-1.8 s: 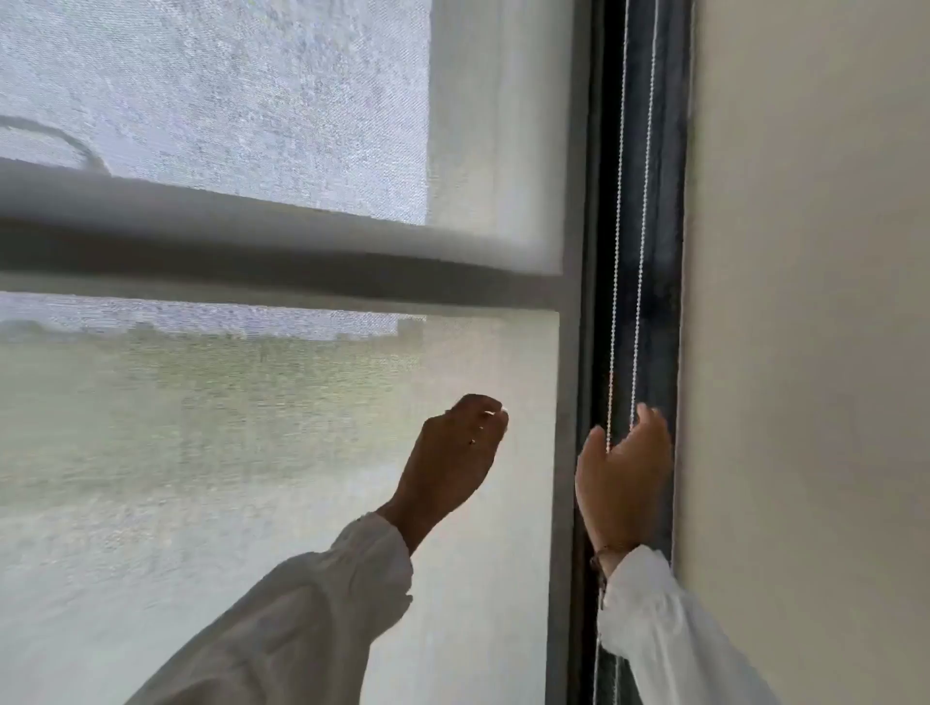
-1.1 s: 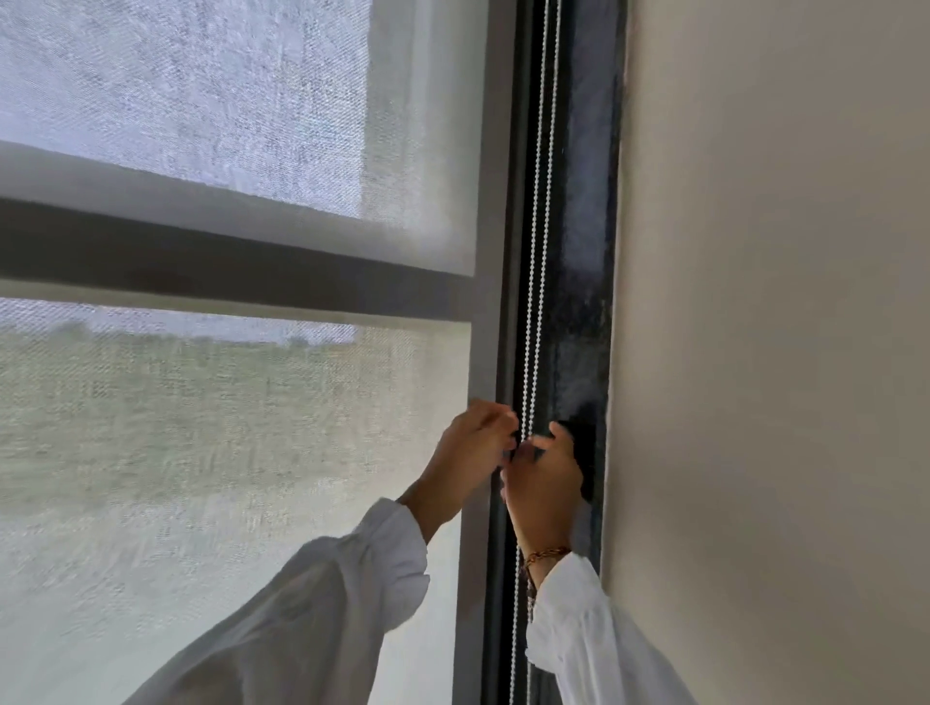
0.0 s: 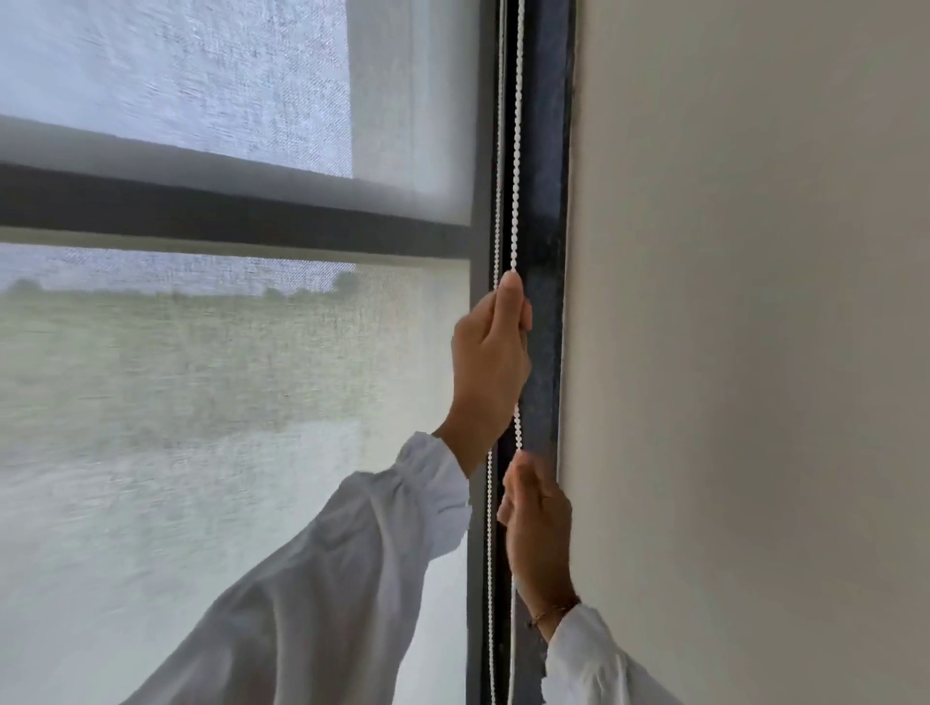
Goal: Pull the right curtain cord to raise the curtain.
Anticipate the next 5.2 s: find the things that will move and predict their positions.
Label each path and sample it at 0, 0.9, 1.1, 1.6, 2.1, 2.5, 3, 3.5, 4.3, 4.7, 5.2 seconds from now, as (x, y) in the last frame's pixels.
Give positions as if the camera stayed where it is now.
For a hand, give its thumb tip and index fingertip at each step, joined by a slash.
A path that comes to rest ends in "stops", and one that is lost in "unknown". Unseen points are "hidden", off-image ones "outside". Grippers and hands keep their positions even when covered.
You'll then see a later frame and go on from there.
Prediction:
white beaded blind cord: (516, 356) (547, 328) (533, 341) (563, 340) (565, 349) (535, 334) (543, 326) (568, 355) (571, 385) (556, 372) (585, 336)
grey roller blind: (240, 334) (213, 344) (228, 347) (252, 361) (252, 365) (254, 352) (259, 354) (244, 343) (238, 333) (234, 285) (242, 247)
left hand: (512, 279)/(532, 328) (446, 336)/(461, 335) (536, 178)/(560, 203) (553, 360)/(567, 414) (529, 449)/(558, 490) (519, 207)/(557, 227) (532, 328)/(556, 368) (547, 458)/(568, 509) (530, 254)/(560, 296) (542, 441)/(556, 482) (491, 360)/(540, 379)
right hand: (522, 451)/(508, 493) (550, 269)/(538, 318) (523, 426)/(510, 473) (595, 322)/(527, 329) (580, 224)/(575, 273) (520, 458)/(509, 510) (586, 310)/(534, 316) (594, 206)/(589, 270) (586, 398)/(525, 422) (573, 201)/(548, 219) (588, 287)/(559, 324)

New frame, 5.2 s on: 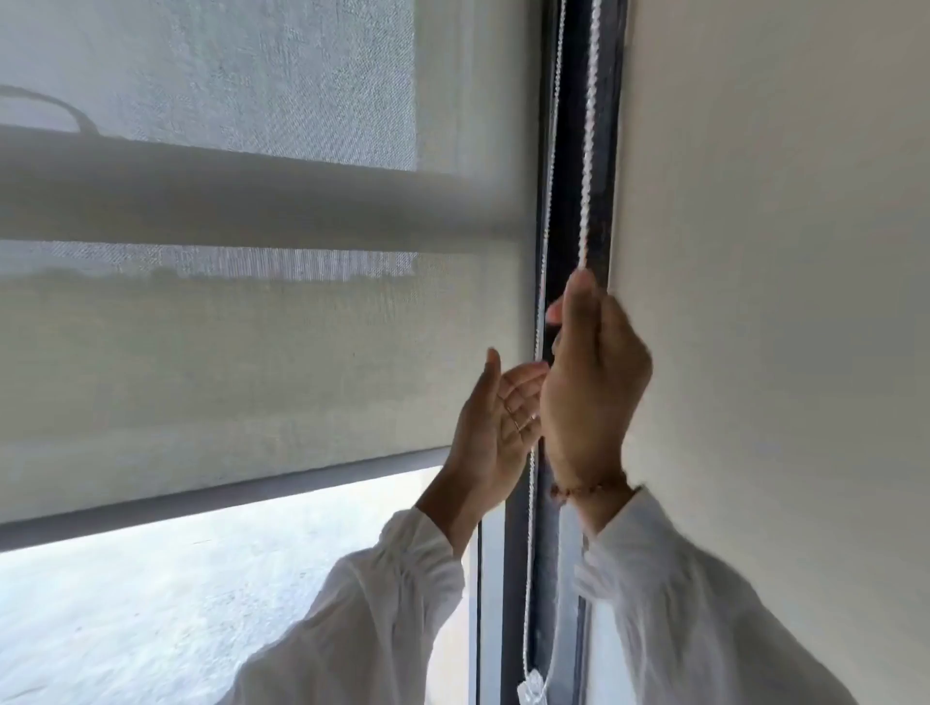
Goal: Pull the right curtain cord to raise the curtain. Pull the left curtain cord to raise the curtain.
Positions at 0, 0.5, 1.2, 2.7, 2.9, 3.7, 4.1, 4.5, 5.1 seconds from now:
white beaded blind cord: (573, 334) (520, 357) (570, 359) (578, 319) (582, 318) (597, 306) (601, 301) (567, 253) hidden
grey roller blind: (269, 247) (264, 219) (272, 189) (264, 74) (273, 77) (303, 79) stops
left hand: (497, 354)/(553, 374) (499, 227)/(518, 278) (556, 431)/(550, 479) (575, 365)/(575, 430) (573, 362)/(573, 422) (583, 343)/(611, 391) (565, 341)/(602, 375) (360, 346)/(375, 336) unknown
right hand: (579, 283)/(545, 321) (554, 410)/(506, 434) (589, 177)/(558, 220) (621, 180)/(572, 197) (597, 184)/(560, 199) (615, 183)/(586, 188) (610, 231)/(589, 228) (428, 268)/(442, 246) unknown

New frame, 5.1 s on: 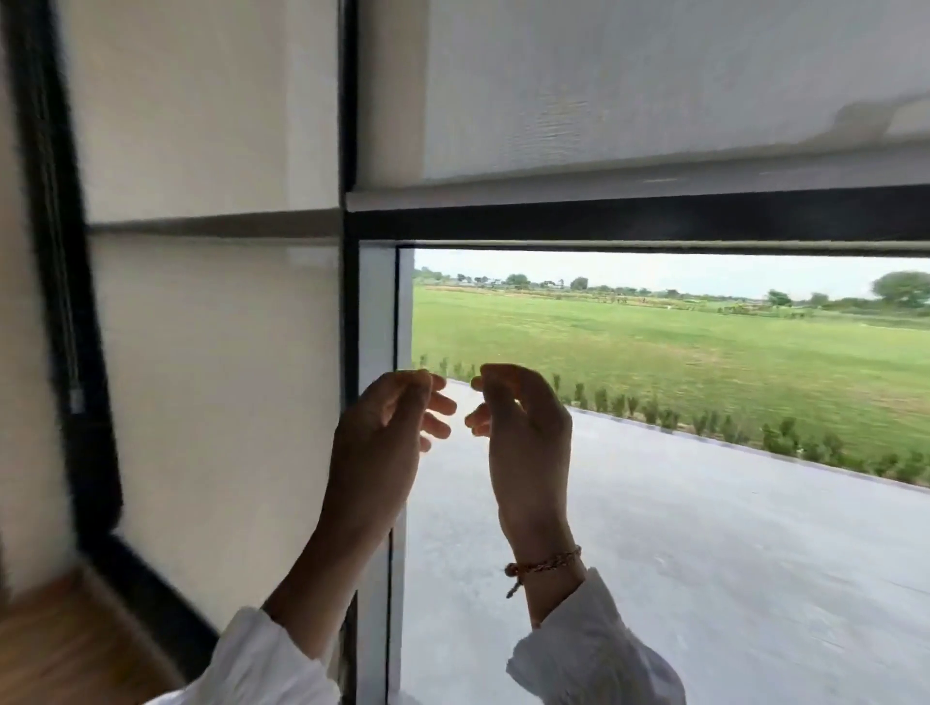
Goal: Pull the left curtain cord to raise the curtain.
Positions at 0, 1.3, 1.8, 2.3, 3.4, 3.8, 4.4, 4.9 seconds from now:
white beaded blind cord: (58, 247) (58, 247) (58, 247) (58, 247) outside outside outside outside
grey roller blind: (215, 305) (215, 305) (215, 305) (215, 305) (215, 305) (198, 278) (150, 289) (144, 289)
left hand: (422, 371)/(448, 383) (39, 313)/(46, 314) (40, 294)/(45, 292) (34, 272)/(42, 267) (6, 260)/(22, 253) outside outside outside
right hand: (487, 382)/(472, 374) (71, 337)/(64, 336) (74, 311)/(69, 309) (56, 286)/(68, 284) outside outside outside outside

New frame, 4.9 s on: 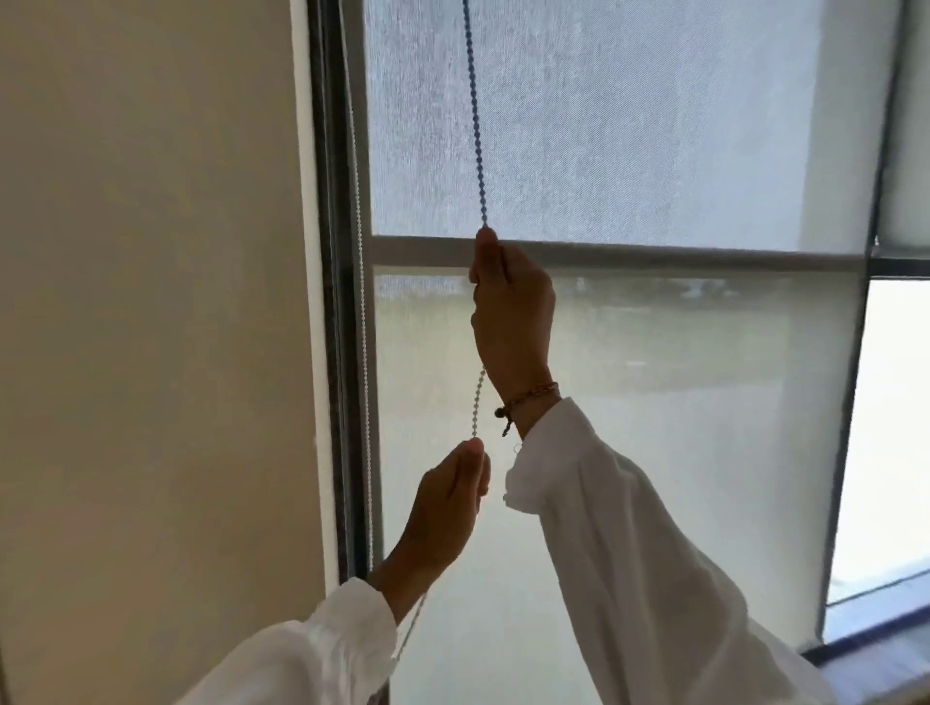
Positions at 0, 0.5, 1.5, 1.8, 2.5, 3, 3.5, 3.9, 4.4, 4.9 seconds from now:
white beaded blind cord: (482, 366) (486, 373) (500, 361) (500, 336) (464, 320) (459, 312) (431, 331) (439, 310) (465, 332) (457, 344)
grey roller blind: (618, 342) (614, 347) (617, 326) (618, 313) (604, 298) (606, 288) (611, 276) (610, 258) (617, 253) (610, 241)
left hand: (479, 444)/(493, 483) (464, 225)/(503, 244) (478, 386)/(500, 425) (441, 207)/(486, 221) (457, 304)/(483, 338) (441, 396)/(461, 416) (414, 177)/(446, 218) (435, 289)/(459, 332) (447, 402)/(474, 431) (448, 207)/(473, 242)
right hand: (485, 231)/(474, 282) (485, 436)/(488, 477) (504, 228)/(493, 292) (503, 304)/(497, 359) (556, 310)/(487, 312) (460, 221)/(465, 278) (435, 392)/(448, 444) (512, 266)/(460, 275) (465, 239)/(448, 282) (461, 393)/(462, 440)

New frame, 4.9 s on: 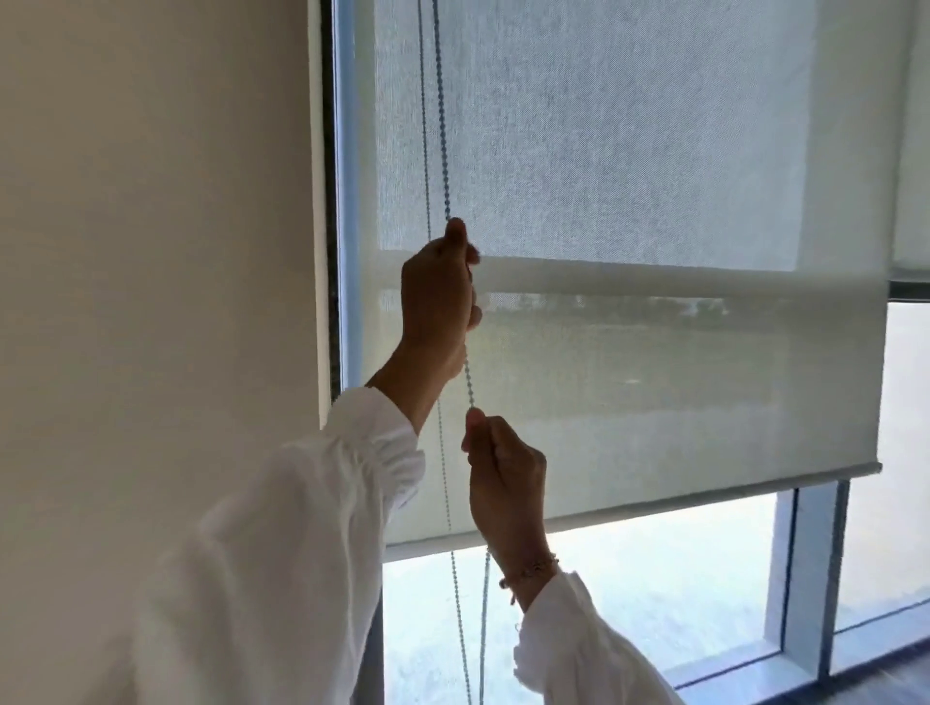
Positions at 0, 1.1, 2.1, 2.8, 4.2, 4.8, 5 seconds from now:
white beaded blind cord: (466, 360) (472, 349) (480, 321) (506, 321) (501, 320) (502, 296) (505, 286)
grey roller blind: (625, 259) (604, 238) (619, 174) (619, 153) (612, 111) (601, 114) (599, 102)
left hand: (461, 222)/(485, 258) (411, 390)/(460, 400) (467, 246)/(494, 295) (456, 376)/(509, 404) (499, 379)/(509, 428) (450, 210)/(485, 211) (457, 99)/(492, 106)
right hand: (471, 411)/(471, 459) (475, 277)/(460, 312) (560, 292)/(550, 291) (515, 201)/(506, 267) (496, 217)/(479, 257) (506, 210)/(497, 263) (506, 209)/(487, 266)

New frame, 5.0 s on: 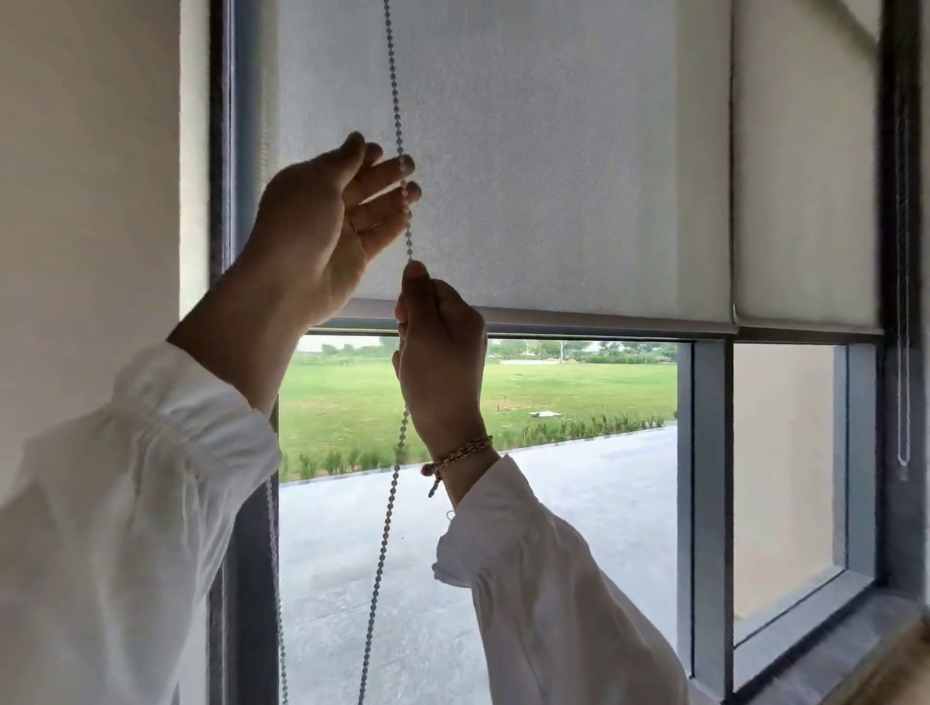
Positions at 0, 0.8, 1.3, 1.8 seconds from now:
white beaded blind cord: (408, 349) (411, 330) (429, 325) (492, 331)
grey roller blind: (501, 163) (506, 158) (516, 153) (530, 149)
left hand: (352, 144)/(391, 156) (383, 164)/(408, 190) (403, 187)/(445, 199) (447, 321)/(382, 289)
right hand: (408, 265)/(387, 327) (412, 318)/(410, 380) (428, 315)/(420, 374) (492, 326)/(462, 345)

